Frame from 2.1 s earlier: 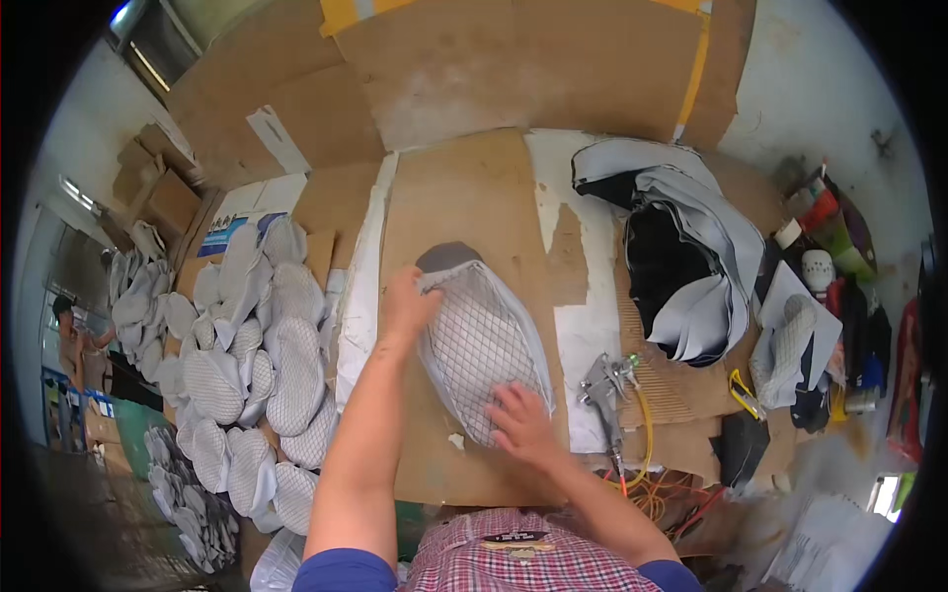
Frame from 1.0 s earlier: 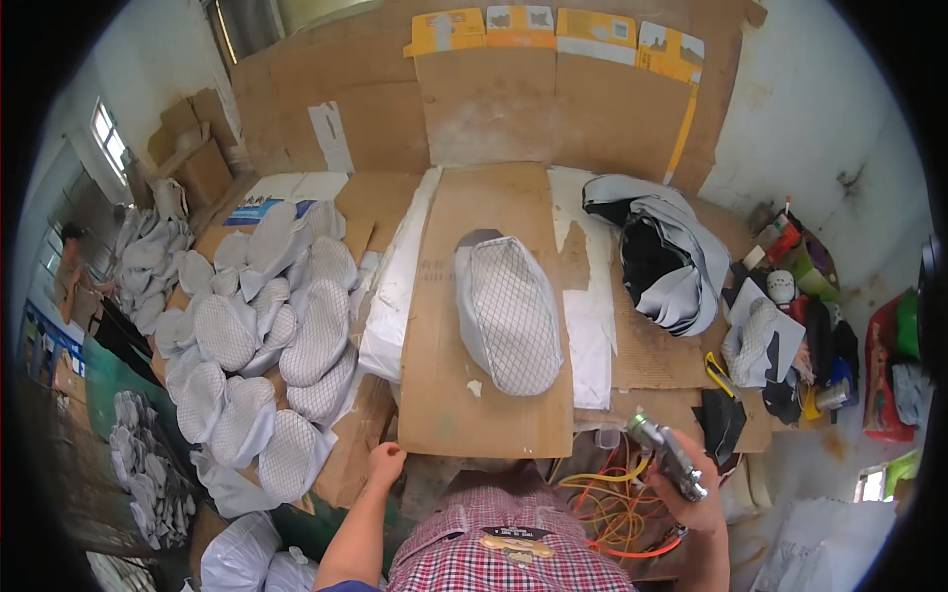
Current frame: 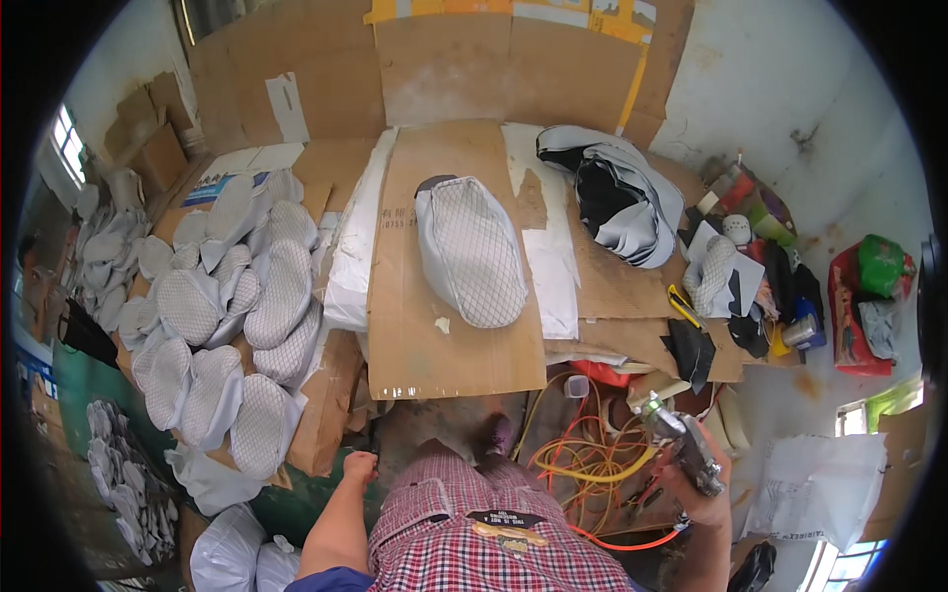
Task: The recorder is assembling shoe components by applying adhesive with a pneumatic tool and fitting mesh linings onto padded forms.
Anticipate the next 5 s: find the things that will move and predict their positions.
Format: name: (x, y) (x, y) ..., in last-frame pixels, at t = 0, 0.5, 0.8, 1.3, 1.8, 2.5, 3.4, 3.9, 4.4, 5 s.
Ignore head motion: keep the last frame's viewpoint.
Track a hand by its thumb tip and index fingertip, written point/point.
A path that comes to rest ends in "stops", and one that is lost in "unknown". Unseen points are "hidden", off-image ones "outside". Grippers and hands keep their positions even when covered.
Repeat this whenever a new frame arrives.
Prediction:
metal pneumatic spray gun: (687, 447) (677, 460) (695, 397) (679, 369) (565, 290) hidden hidden (563, 296) (561, 286) (654, 296)
grey mesh-soled shoe upper: (471, 252) (471, 252) (471, 252) (470, 252) (489, 206) (348, 243) (172, 385) stops
grey mesh-soled shoe upper: hidden hidden hidden hidden hidden (528, 250) (440, 141) (474, 253) (470, 264) (474, 254)
left hand: (376, 458)/(376, 458) (371, 448)/(370, 445) (406, 380)/(405, 376) (472, 335)/(469, 334) (467, 264)/(476, 264) (253, 268)/(265, 256) (388, 244)/(406, 244) (461, 298)/(451, 290) (449, 318)/(441, 313) (461, 292)/(442, 292)
right hand: (662, 475)/(675, 429) (666, 480)/(672, 438) (674, 424)/(685, 375) (674, 397)/(666, 356) (568, 299)/(574, 273) (530, 184)/(550, 161) (476, 66)/(455, 62) (515, 303)/(507, 298) (562, 319)/(572, 289) (640, 333)/(644, 288)

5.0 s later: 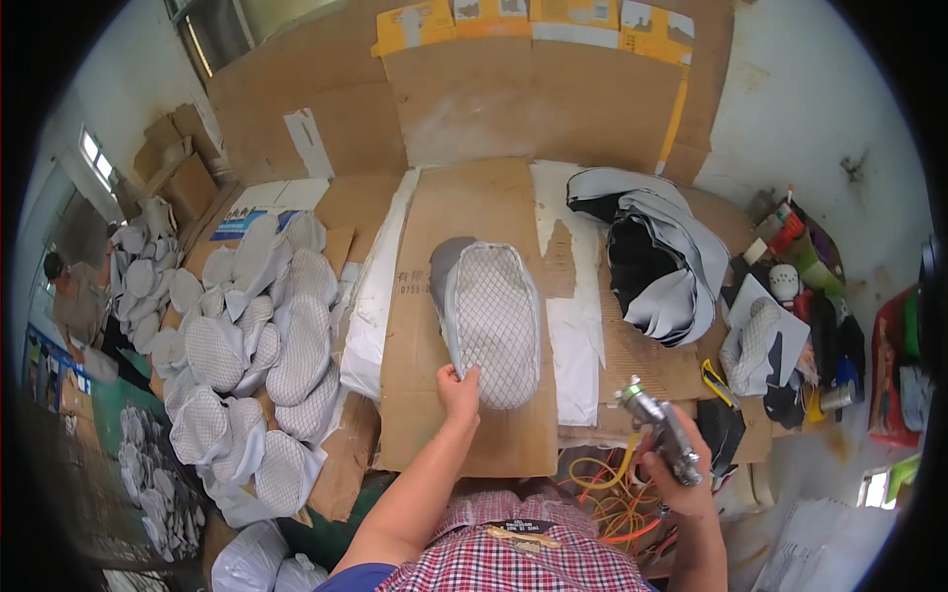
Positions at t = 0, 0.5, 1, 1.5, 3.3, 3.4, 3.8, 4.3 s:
metal pneumatic spray gun: (665, 434) (672, 516) (675, 559) (652, 567) (589, 368) stops
grey mesh-soled shoe upper: (493, 324) (500, 325) (255, 336) stops
left hand: (476, 369)/(458, 366) (487, 380)/(472, 375) (394, 438)/(387, 432) (369, 454)/(364, 449) (278, 417)/(283, 417) (294, 411)/(301, 412) (447, 306)/(448, 301) (619, 289)/(620, 285)
right hand: (645, 463)/(660, 413) (652, 532)/(677, 480) (661, 570)/(677, 525) (649, 580)/(654, 536) (581, 389)/(599, 356) (588, 388)/(607, 357) (686, 306)/(704, 295) (688, 342)/(698, 349)

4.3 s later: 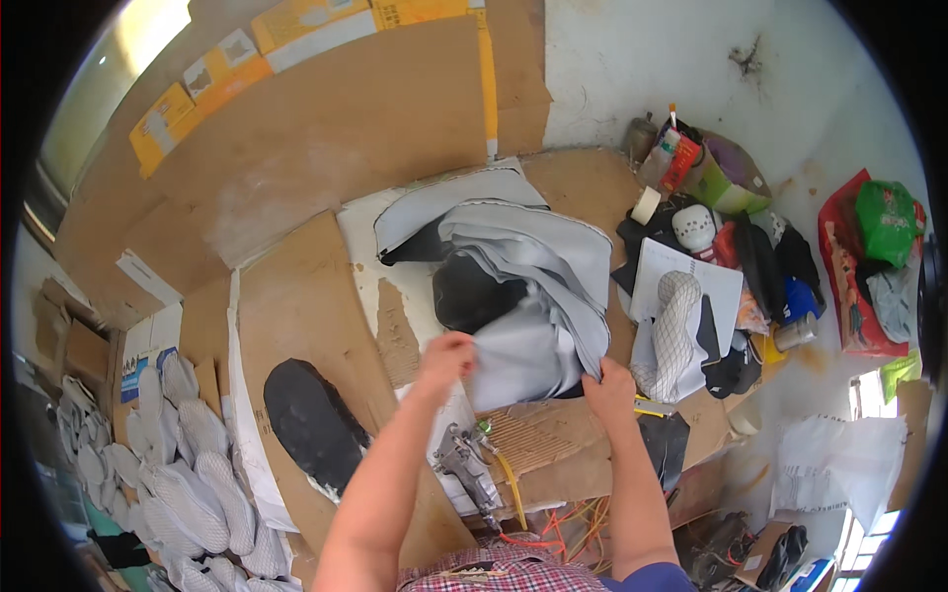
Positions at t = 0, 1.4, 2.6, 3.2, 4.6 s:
metal pneumatic spray gun: (465, 463) (465, 463) (465, 463) (465, 463) outside
grey mesh-soled shoe upper: (518, 348) (487, 374) (260, 488) (296, 454) (292, 498)
left hand: (472, 351)/(474, 342) (556, 361)/(556, 358) (226, 426)/(254, 406) (303, 400)/(279, 385) (390, 513)/(370, 484)
right hand: (584, 374)/(601, 375) (587, 422)/(582, 418) (298, 423)/(289, 363) (351, 536)/(330, 515) outside/(463, 585)

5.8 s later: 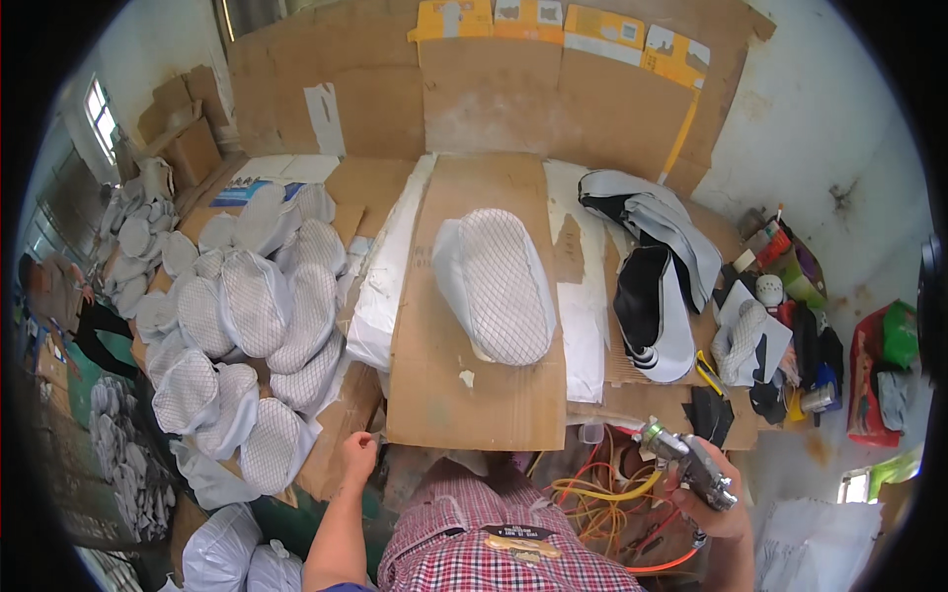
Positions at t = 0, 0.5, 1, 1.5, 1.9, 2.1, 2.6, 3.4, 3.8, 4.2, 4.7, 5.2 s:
metal pneumatic spray gun: (692, 463) (704, 460) (726, 408) (667, 339) (586, 333) stops
grey mesh-soled shoe upper: (496, 286) (496, 286) (501, 280) (523, 261) (532, 240) (516, 239) (304, 278) (258, 423) stops
grey mesh-soled shoe upper: hidden hidden hidden hidden hidden hidden hidden (519, 205) (499, 322) (500, 306) (506, 302) (494, 303)
left hand: (373, 441)/(370, 436) (387, 426)/(386, 422) (497, 365)/(491, 359) (480, 332)/(486, 332) (478, 287)/(483, 288) (469, 280)/(475, 281) (223, 280)/(229, 270) (412, 266)/(454, 271) (447, 296)/(439, 280) (475, 262)/(460, 253) (471, 244)/(467, 237) (453, 248)/(450, 244)
right hand: (674, 495)/(686, 441) (685, 488)/(700, 436) (711, 443)/(714, 395) (653, 368)/(653, 325) (539, 335)/(533, 325) (542, 294)/(533, 287) unknown

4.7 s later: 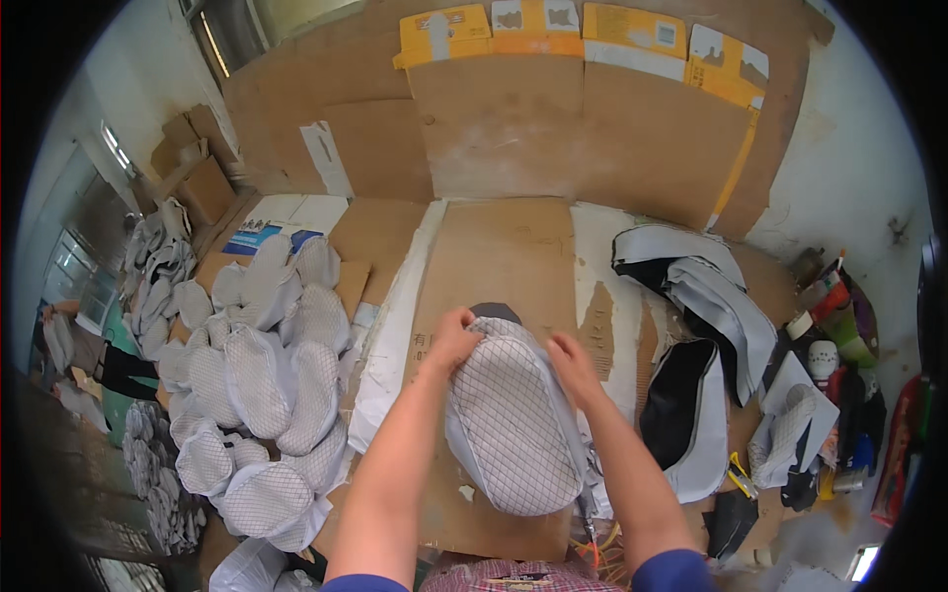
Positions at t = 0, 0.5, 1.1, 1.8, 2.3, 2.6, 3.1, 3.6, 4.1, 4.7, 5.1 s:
metal pneumatic spray gun: (590, 496) (590, 496) (590, 496) (612, 469) (655, 553) (666, 576) outside outside outside outside outside
grey mesh-soled shoe upper: (512, 417) (500, 416) (506, 425) (528, 429) (520, 410) (513, 414) (513, 414) (513, 414) (513, 414) (511, 408) (458, 421)
left hand: (478, 336)/(474, 325) (459, 338)/(456, 332) (454, 352)/(449, 359) (491, 359)/(487, 351) (484, 327)/(479, 316) (418, 302)/(405, 287) (391, 497)/(391, 491) (396, 517)/(397, 513) (398, 512)/(400, 506) (521, 479)/(521, 480) (391, 438)/(388, 442)
right hand: (549, 347)/(552, 338) (507, 323)/(504, 313) (566, 410)/(570, 399) (604, 494)/(614, 453) (638, 563)/(651, 518) (651, 583)/(669, 535) outside/(697, 556) outside outside outside/(714, 568) (689, 580)/(704, 542)

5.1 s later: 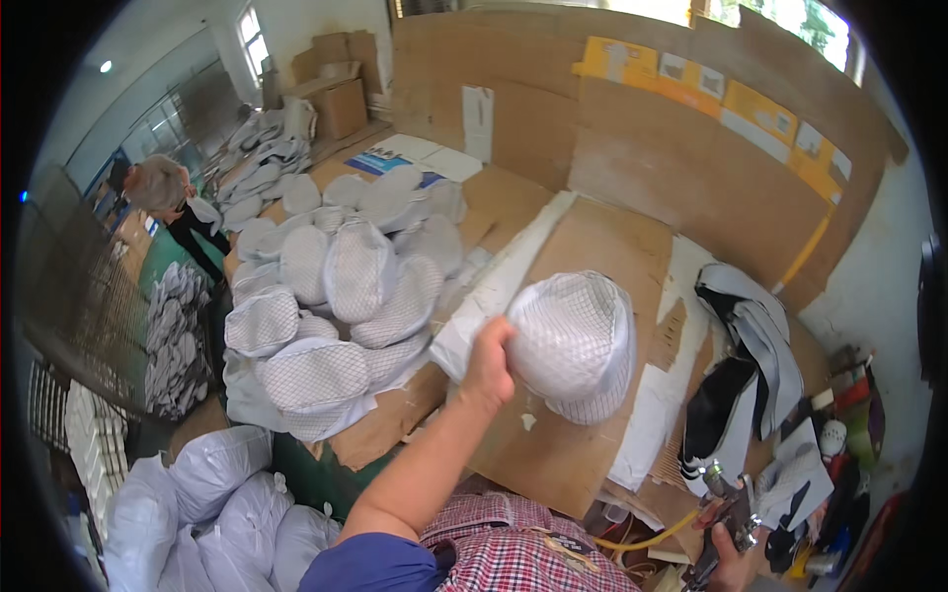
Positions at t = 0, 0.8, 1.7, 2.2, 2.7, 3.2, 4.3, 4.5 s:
metal pneumatic spray gun: (729, 514) (725, 494) (739, 532) outside outside (716, 539) (673, 467) (657, 462)
grey mesh-soled shoe upper: (567, 334) (362, 311) (362, 311) (362, 311) (362, 311) (362, 311) hidden hidden
grey mesh-soled shoe upper: (595, 400) (595, 400) (595, 400) (595, 400) (595, 400) (585, 352) (376, 288) (376, 288)
left hand: (511, 327)/(507, 329) (488, 376)/(486, 380) (503, 412)/(502, 417) (412, 399)/(412, 407) (485, 422)/(485, 414) (566, 413)/(564, 417) (366, 290)/(368, 293) (477, 362)/(481, 369)
right hand: (714, 527)/(730, 496) (705, 519)/(727, 476) (714, 565)/(740, 511) outside/(702, 581) outside/(704, 582) (695, 570)/(720, 523) (649, 495)/(681, 451) (634, 481)/(663, 443)

